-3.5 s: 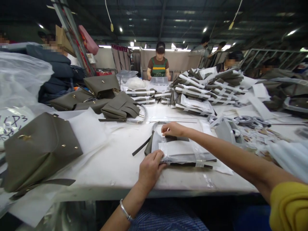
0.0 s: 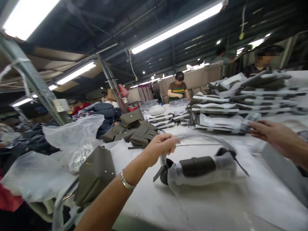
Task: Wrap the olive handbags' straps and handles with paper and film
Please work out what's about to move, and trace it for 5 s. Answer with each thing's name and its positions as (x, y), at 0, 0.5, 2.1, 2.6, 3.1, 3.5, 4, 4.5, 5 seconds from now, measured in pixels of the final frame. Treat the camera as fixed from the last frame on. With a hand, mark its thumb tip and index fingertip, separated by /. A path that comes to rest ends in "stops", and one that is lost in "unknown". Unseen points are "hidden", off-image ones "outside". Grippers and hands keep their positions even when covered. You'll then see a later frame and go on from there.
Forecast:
olive handbag wrapped in white paper: (197, 170) (215, 211) (222, 181) (213, 173) (212, 185) (201, 188) (199, 192) (198, 191) (195, 203)
coiled strap in film: (251, 122) (198, 170) (196, 153) (191, 153) (190, 151) (190, 145) (187, 154) (185, 155) (191, 165)
tan paper strip: hidden hidden hidden (248, 142) (261, 163) (264, 188) (241, 161) (256, 181) (210, 188)
left hand: (180, 139)/(176, 148) (199, 150)/(197, 158) (191, 143)/(185, 137) (186, 145)/(181, 139) (188, 143)/(182, 136) (189, 137)/(184, 130) (184, 151)/(180, 140) (183, 150)/(180, 141) (192, 160)/(190, 151)
right hand: (253, 119)/(249, 128) (201, 165)/(200, 166) (249, 149)/(251, 145) (241, 139)/(243, 137) (244, 144)/(240, 139) (246, 171)/(248, 168) (247, 167)/(248, 168) (269, 187)/(256, 183) (198, 175)/(196, 173)

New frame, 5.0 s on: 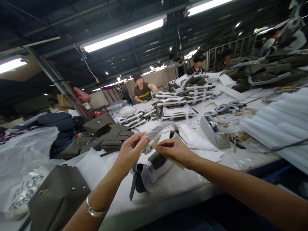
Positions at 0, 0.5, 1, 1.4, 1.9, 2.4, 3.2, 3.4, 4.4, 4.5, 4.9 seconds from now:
olive handbag wrapped in white paper: (155, 166) (154, 167) (154, 166) (152, 167) (152, 166) (153, 169) (155, 169) (159, 167) (159, 157) stops
coiled strap in film: (150, 142) (153, 142) (150, 150) (146, 151) (146, 152) (147, 153) hidden hidden hidden hidden hidden
tan paper strip: (165, 153) (159, 150) (154, 148) (151, 145) (153, 143) (151, 146) (151, 144) (152, 144) (146, 145) stops
piece of clear tape: hidden hidden hidden hidden hidden hidden hidden hidden hidden (220, 129) (222, 142)
left hand: (149, 138)/(150, 133) (151, 142)/(152, 137) (152, 147)/(155, 137) (149, 141)/(133, 124) (150, 143)/(148, 136) (151, 145)/(148, 137) (147, 147)/(150, 139) (150, 151)/(151, 138) (148, 144)/(141, 137) (148, 144)/(142, 137) (146, 141)/(142, 138)
right hand: (156, 147)/(156, 148) (153, 149)/(154, 148) (155, 141)/(152, 146) (151, 139)/(149, 144) (153, 148)/(151, 145) (156, 147)/(155, 149) (152, 144)/(154, 148) (153, 144)/(154, 148) (215, 125)/(217, 130) (217, 124)/(218, 130) (221, 137)/(223, 140)

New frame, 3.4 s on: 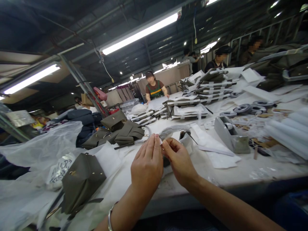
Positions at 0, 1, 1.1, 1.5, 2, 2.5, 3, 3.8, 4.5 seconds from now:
olive handbag wrapped in white paper: (166, 164) (167, 156) (167, 155) (167, 154) (162, 156) (160, 161) (162, 161) (165, 159) (165, 159)
piece of clear tape: hidden hidden (238, 132) (239, 146) (173, 148) (161, 146) (162, 146) hidden hidden
left hand: (159, 149)/(159, 136) (157, 142)/(151, 135) (157, 141)/(151, 135) (155, 139)/(151, 135) (160, 141)/(157, 136) (158, 147)/(156, 140) (158, 147)/(157, 141) (160, 150)/(158, 143) (160, 151)/(158, 144)
right hand: (162, 142)/(162, 145) (232, 127)/(234, 132) (235, 127)/(235, 133) (238, 140)/(241, 145) (177, 145)/(177, 150) (160, 145)/(162, 152) (167, 148)/(164, 154) (167, 149)/(168, 151) (165, 146)/(166, 144)

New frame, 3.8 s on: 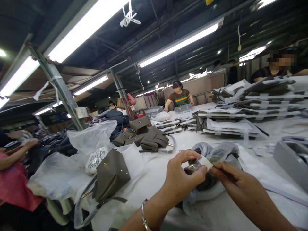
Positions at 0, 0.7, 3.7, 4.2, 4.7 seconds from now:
olive handbag wrapped in white paper: (212, 182) (211, 181) (194, 170) (208, 170) (202, 180)
left hand: (204, 169)/(202, 159) (203, 170)/(202, 160) (181, 190)/(178, 175) (187, 183)/(190, 170) (253, 191)/(255, 178)
right hand: (211, 169)/(210, 172) (208, 165)/(206, 162) unknown

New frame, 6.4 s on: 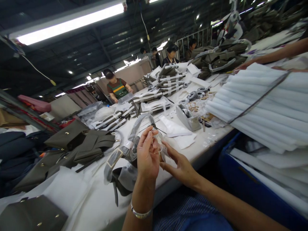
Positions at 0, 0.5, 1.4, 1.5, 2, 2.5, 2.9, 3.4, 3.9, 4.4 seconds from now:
olive handbag wrapped in white paper: (130, 167) (130, 167) (130, 167) (130, 167) (130, 167) (123, 162) (128, 164) stops
brown hang tag with string: (161, 154) (166, 150) (162, 164) (166, 173) (138, 176) (126, 171) (125, 179) (119, 170) (103, 167) (61, 186)
left hand: (152, 134)/(152, 128) (153, 135)/(153, 129) (150, 142)/(154, 137) (148, 149)/(152, 143) (106, 161)/(110, 157) (115, 167)/(121, 163) (85, 164)/(91, 154) (93, 166)/(94, 149) (84, 170)/(91, 150) (63, 178)/(53, 157)
right hand: (161, 165)/(162, 141) (175, 150)/(169, 146) (162, 158)/(159, 163) (163, 156)/(160, 163) (131, 168)/(129, 171) (121, 165)/(120, 165) (123, 181)/(123, 162) (114, 177)/(115, 166) (112, 167)/(112, 170) (115, 166)/(108, 152)

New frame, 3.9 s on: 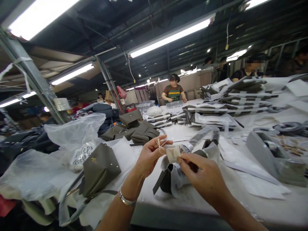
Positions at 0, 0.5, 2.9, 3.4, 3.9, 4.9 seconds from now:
brown hang tag with string: (174, 154) (161, 151) hidden hidden hidden hidden
olive handbag with gold clasp: (144, 132) (144, 132) (145, 130) (152, 123) (189, 170) (183, 175)
left hand: (165, 148)/(166, 136) (160, 146)/(164, 129) (151, 138)/(149, 136) (148, 112)/(145, 111) (164, 151)/(166, 153) (182, 198)/(185, 176)
right hand: (181, 159)/(178, 161) (178, 159)/(175, 144) unknown

